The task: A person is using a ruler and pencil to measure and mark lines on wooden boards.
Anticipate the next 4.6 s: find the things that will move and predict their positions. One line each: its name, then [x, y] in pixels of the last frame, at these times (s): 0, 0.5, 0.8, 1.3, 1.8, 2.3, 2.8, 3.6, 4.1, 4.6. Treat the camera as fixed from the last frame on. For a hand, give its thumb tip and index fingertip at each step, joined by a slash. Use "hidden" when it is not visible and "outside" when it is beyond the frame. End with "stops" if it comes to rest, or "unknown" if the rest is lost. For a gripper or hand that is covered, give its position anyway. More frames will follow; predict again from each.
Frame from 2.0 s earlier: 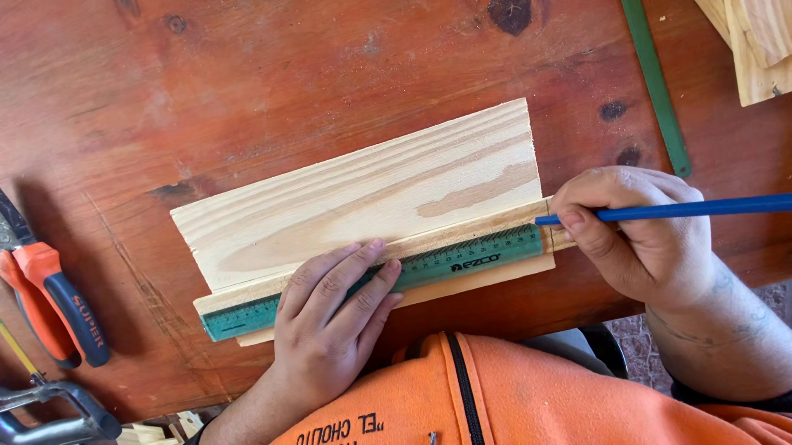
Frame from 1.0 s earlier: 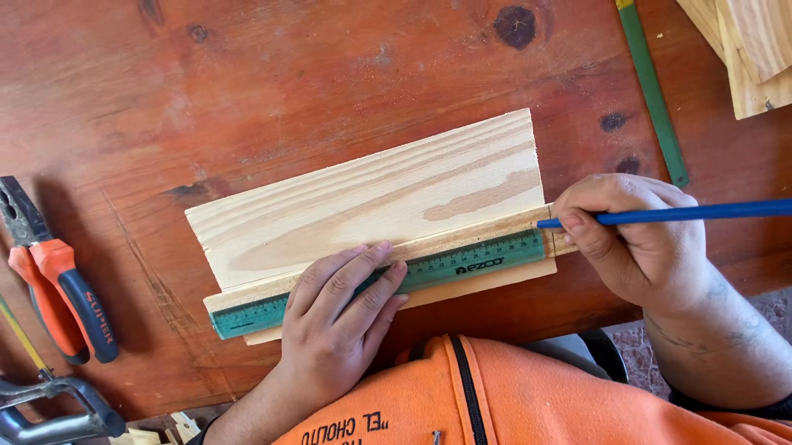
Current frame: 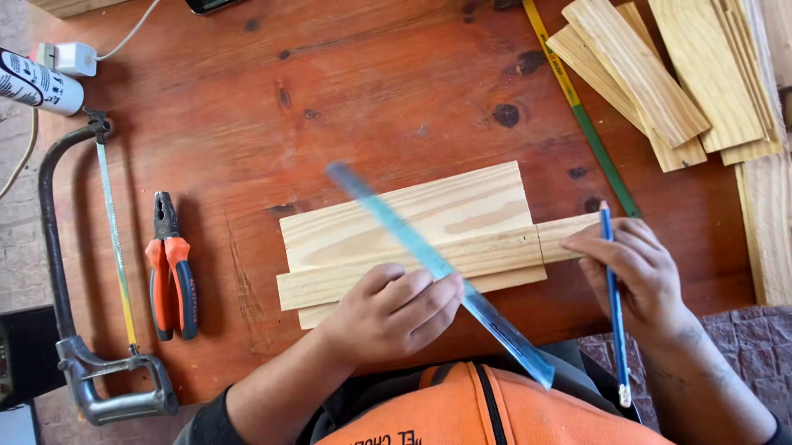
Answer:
translucent green ruler: [439, 272] [471, 232] [489, 219] [500, 213] stops
blue pencil: [615, 303] [721, 303] [665, 268] [645, 266] [644, 271] [652, 277] [631, 278] [652, 266] [641, 261] [640, 269]
left hand: [456, 286]/[456, 286] [482, 269]/[487, 242] [517, 280]/[506, 225] [520, 285]/[516, 223] stops
right hand: [576, 258]/[565, 243] [664, 253]/[636, 218] [576, 241]/[560, 231] [558, 242]/[545, 240] [550, 244]/[540, 241] [561, 237]/[546, 235] [550, 240]/[538, 234] [555, 253]/[546, 260] [553, 254]/[547, 264] [551, 240]/[539, 241]

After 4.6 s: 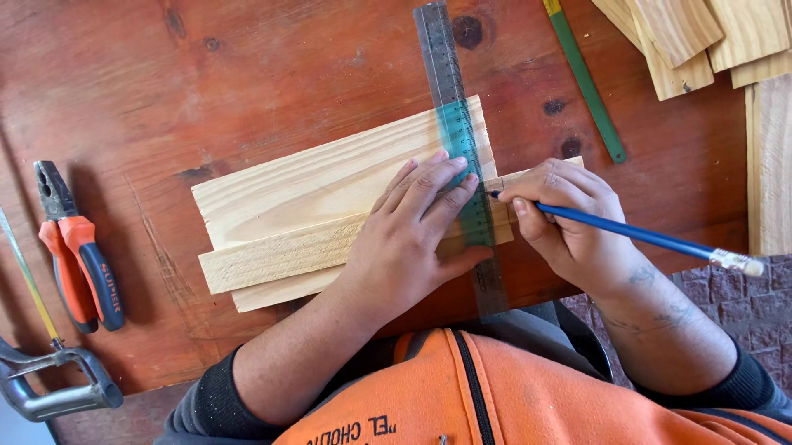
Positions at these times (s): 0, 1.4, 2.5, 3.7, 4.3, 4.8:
translucent green ruler: [462, 163] [305, 58] stops
blue pencil: [622, 230] [562, 66] [570, 75] [587, 78] [573, 92] [571, 93]
narrow pale wooden strip: [394, 226] [369, 101] [372, 108] stops
left hand: [490, 249]/[478, 180] [161, 184]/[171, 170] [181, 189]/[178, 184] [187, 183]/[187, 180] [190, 186]/[185, 189] [189, 184]/[183, 189]
right hand: [519, 198]/[505, 199] [516, 46]/[521, 30] [519, 49]/[530, 34] [536, 37]/[542, 23] [535, 50]/[538, 32] [529, 55]/[531, 39]

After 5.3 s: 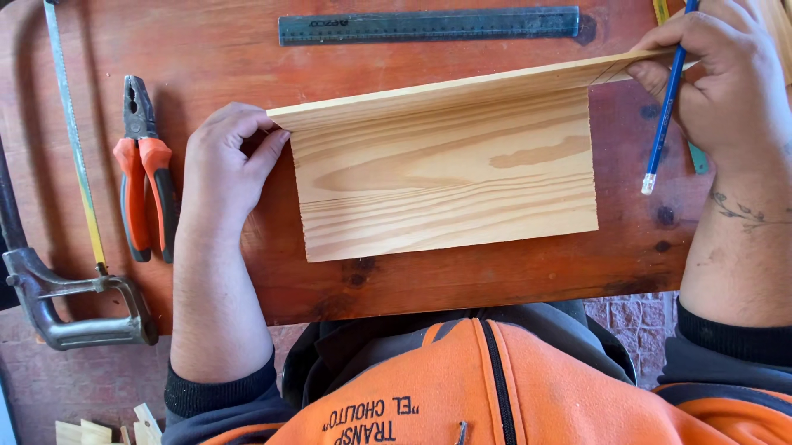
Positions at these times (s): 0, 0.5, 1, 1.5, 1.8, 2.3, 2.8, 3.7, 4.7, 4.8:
blue pencil: [671, 94] [671, 84] [667, 86] [673, 92] [670, 88] [671, 101] [663, 127] outside outside [788, 242]
narrow pale wooden strip: [480, 90] [480, 91] [482, 89] [480, 96] [480, 91] [473, 100] [483, 131] [498, 143] [489, 131] [483, 126]
wooden strip with dark knot: hidden hidden hidden hidden hidden hidden outside outside [742, 113] [663, 146]
left hand: [282, 132]/[279, 134] [281, 129]/[276, 131] [283, 129]/[278, 131] [283, 132]/[283, 131] [282, 130]/[280, 131] [272, 128]/[268, 149] [318, 148]/[277, 140] [354, 180]/[334, 137] [344, 159]/[319, 111] [340, 153]/[314, 105]
right hand: [627, 62]/[640, 52] [630, 68]/[641, 49] [629, 68]/[639, 49] [639, 79]/[635, 60] [632, 73]/[635, 54] [621, 84]/[636, 52] [618, 118]/[628, 98] outside [785, 209]/outside [729, 219]/[783, 202]

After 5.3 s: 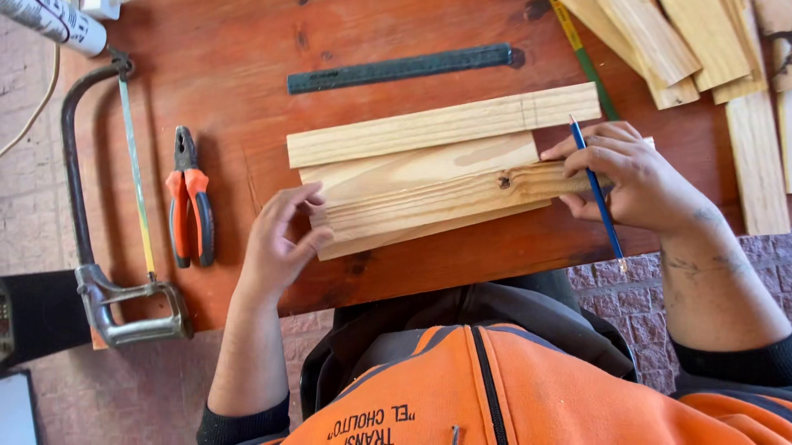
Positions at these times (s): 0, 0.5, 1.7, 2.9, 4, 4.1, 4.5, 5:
blue pencil: [596, 193] [572, 194] [578, 190] [587, 194] [649, 260] [646, 256] [649, 258] [651, 252]
wooden strip with dark knot: [480, 193] [457, 201] [447, 209] [457, 206] [469, 203] stops
left hand: [320, 221]/[313, 183] [328, 262]/[312, 219] [322, 253]/[315, 232] [321, 252]/[314, 234] [528, 229]/[541, 202] [525, 224]/[539, 202] [520, 222]/[538, 201] [519, 223]/[537, 201]
right hand: [561, 195]/[568, 174] [540, 200]/[539, 177] [544, 212]/[549, 172] [549, 196]/[564, 177] [576, 214]/[567, 219] [573, 213]/[565, 218] [574, 212]/[564, 215] [573, 208]/[564, 210]

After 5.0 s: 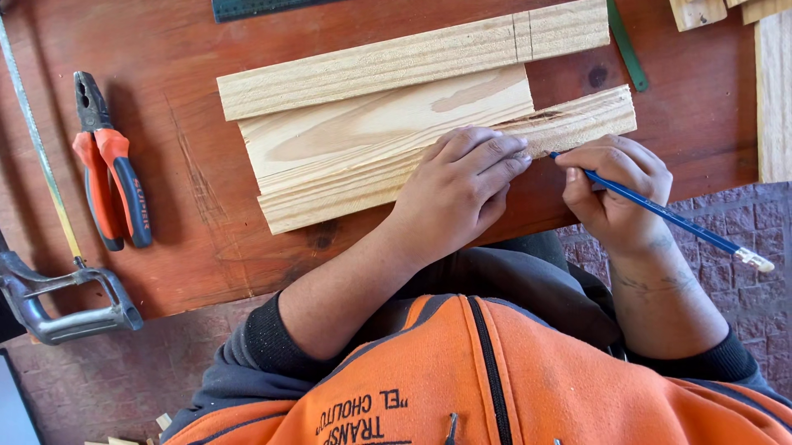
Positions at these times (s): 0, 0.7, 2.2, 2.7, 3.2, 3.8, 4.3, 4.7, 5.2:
translucent green ruler: [275, 6] [275, 6] outside outside outside outside [432, 19] [475, 72] [470, 67]
blue pencil: [661, 211] [677, 198] [614, 29] [609, 115] [617, 137] [609, 143] [571, 164] [606, 158] [659, 113]
wooden strip with dark knot: [448, 159] [450, 158] [402, 160] [405, 163] [401, 164] [397, 166] [397, 167] [397, 171] [391, 172]
left hand: [508, 181]/[530, 154] [505, 181]/[529, 155] [361, 10]/outside outside outside outside [427, 29]/outside [461, 145]/[474, 86] [491, 198]/[483, 110]
right hand: [572, 162]/[561, 164] [576, 162]/[563, 165] [553, 39]/outside [560, 87]/[572, 54] [573, 101]/[571, 90] [575, 98]/[571, 95] [510, 160]/[525, 122] [546, 146]/[535, 109] [541, 125]/[527, 138]

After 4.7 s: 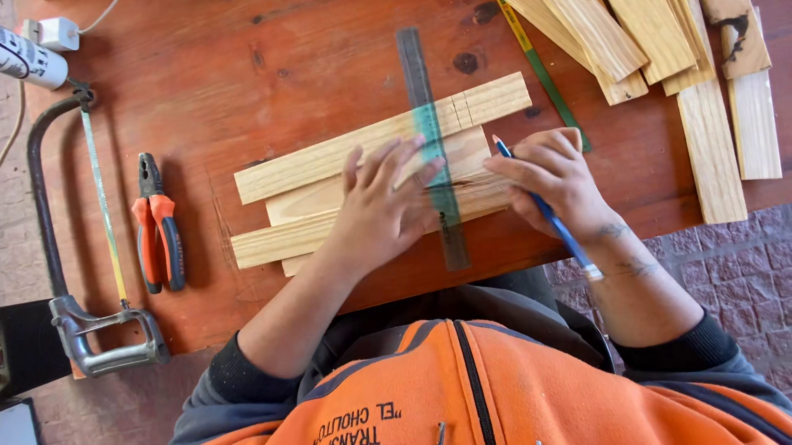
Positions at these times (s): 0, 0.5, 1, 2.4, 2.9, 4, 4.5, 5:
translucent green ruler: [432, 148] [431, 145] [428, 141] [426, 136] [426, 136] [426, 134] [402, 139] [330, 93]
blue pencil: [547, 208] [577, 173] [559, 209] [562, 189] [542, 212] [566, 215] [517, 215] [507, 174]
wooden strip with dark knot: [386, 222] [381, 223] [381, 223] [381, 223] [381, 223] [381, 223] [381, 228] [384, 192]
left hand: [433, 200]/[438, 156] [463, 243]/[449, 173] [458, 238]/[447, 173] [456, 241]/[448, 172] [456, 242]/[448, 172] [455, 241]/[447, 172] [436, 222]/[416, 167] [316, 187]/[314, 149]
right hand: [498, 200]/[488, 171] [490, 184]/[482, 194] [478, 209]/[474, 213] [480, 187]/[474, 194] [473, 189]/[465, 187] [477, 210]/[475, 216] [484, 214]/[483, 189] [482, 177]/[474, 140]

